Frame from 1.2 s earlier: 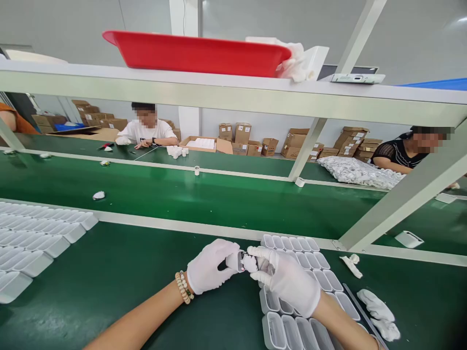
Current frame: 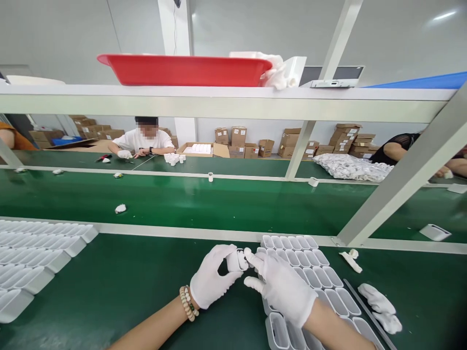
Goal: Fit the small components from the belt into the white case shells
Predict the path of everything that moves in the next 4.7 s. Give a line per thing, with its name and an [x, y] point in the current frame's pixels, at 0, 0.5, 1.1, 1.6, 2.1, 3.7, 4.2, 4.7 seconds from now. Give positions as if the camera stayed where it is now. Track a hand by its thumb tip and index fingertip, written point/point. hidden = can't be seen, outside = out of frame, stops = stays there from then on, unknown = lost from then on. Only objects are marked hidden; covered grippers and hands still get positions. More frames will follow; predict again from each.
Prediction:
white case shell: [236, 262] [239, 263] [249, 274] [247, 273] [248, 274] [254, 222] [278, 227] [278, 227]
small white and black component: [243, 261] [243, 265] [250, 273] [247, 271] [247, 273] [249, 220] [267, 221] [267, 221]
white case shell: hidden hidden [262, 253] [262, 253] [262, 253] [262, 253] [263, 254] [229, 262]
left hand: [237, 271]/[237, 251] [235, 271]/[238, 251] [235, 274]/[245, 274] [232, 274]/[242, 263] [235, 274]/[244, 269] [245, 226]/[245, 219] [259, 265]/[263, 267] [231, 273]/[233, 267]
right hand: [248, 281]/[242, 266] [249, 287]/[238, 268] [244, 281]/[236, 266] [240, 281]/[234, 260] [246, 288]/[234, 262] unknown

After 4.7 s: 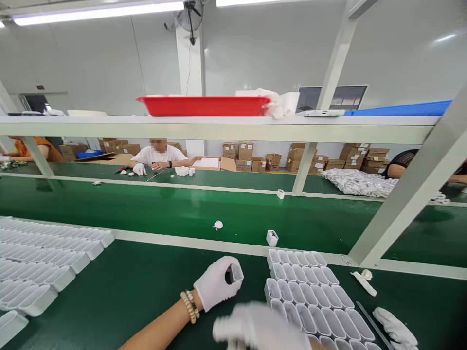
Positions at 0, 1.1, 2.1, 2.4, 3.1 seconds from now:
white case shell: [235, 273] [242, 280] [243, 282] [244, 284] [240, 283]
small white and black component: [218, 226] [253, 280] [255, 284] [253, 286] [247, 280]
left hand: [237, 285]/[238, 280] [242, 288]/[247, 266] [245, 293]/[247, 268] [245, 296]/[249, 270] [237, 292]/[245, 268]
right hand: outside/[211, 343] [260, 291]/[256, 275] [262, 301]/[253, 283] [258, 305]/[249, 286] [247, 332]/[240, 291]

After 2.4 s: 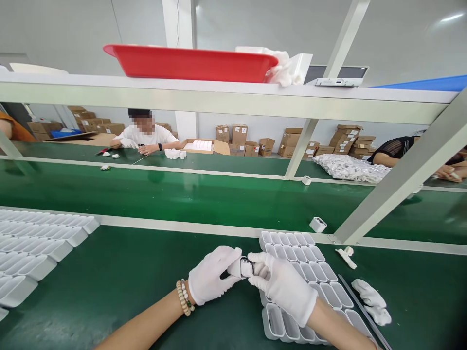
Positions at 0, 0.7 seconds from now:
right hand: [251, 284]/[242, 267] [239, 308]/[233, 272]

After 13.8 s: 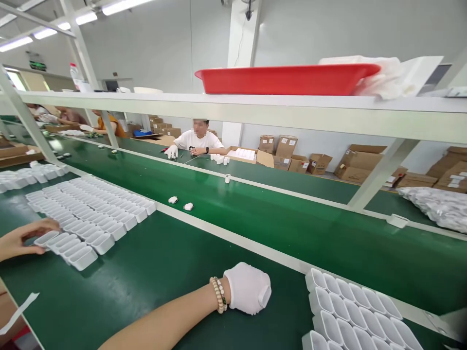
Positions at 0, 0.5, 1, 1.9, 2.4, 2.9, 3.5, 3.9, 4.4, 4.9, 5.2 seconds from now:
white case shell: [265, 295] [260, 292] [255, 290] [335, 334] [332, 329] outside [324, 280] [347, 277] [377, 273] stops
small white and black component: [188, 206] [188, 206] [200, 212] [328, 332] [322, 328] [331, 332] [319, 276] [344, 273] [379, 269] stops
white case shell: hidden hidden hidden hidden hidden hidden outside outside outside [310, 346] [306, 302]
small white and black component: [173, 199] [173, 199] [173, 199] [173, 199] [173, 199] [173, 199] [173, 199] [173, 199] [173, 199] [173, 199] [277, 239]

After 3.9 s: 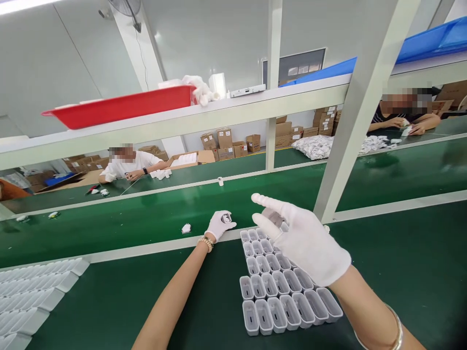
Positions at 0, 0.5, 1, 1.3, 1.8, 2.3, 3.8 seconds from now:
white case shell: [211, 235] [225, 222] stops
small white and black component: [211, 233] [224, 219] stops
white case shell: [247, 287] [247, 287] [232, 292] [200, 266] [171, 277] [175, 282] [182, 284]
small white and black component: [186, 228] [186, 228] [186, 228] [185, 232] [149, 279] [170, 281] [176, 283]
right hand: [255, 218]/[250, 199] [244, 223]/[242, 209] [207, 230]/[208, 224] [206, 224]/[208, 223] [226, 279]/[218, 254] [226, 288]/[210, 266] [215, 298]/[212, 283]

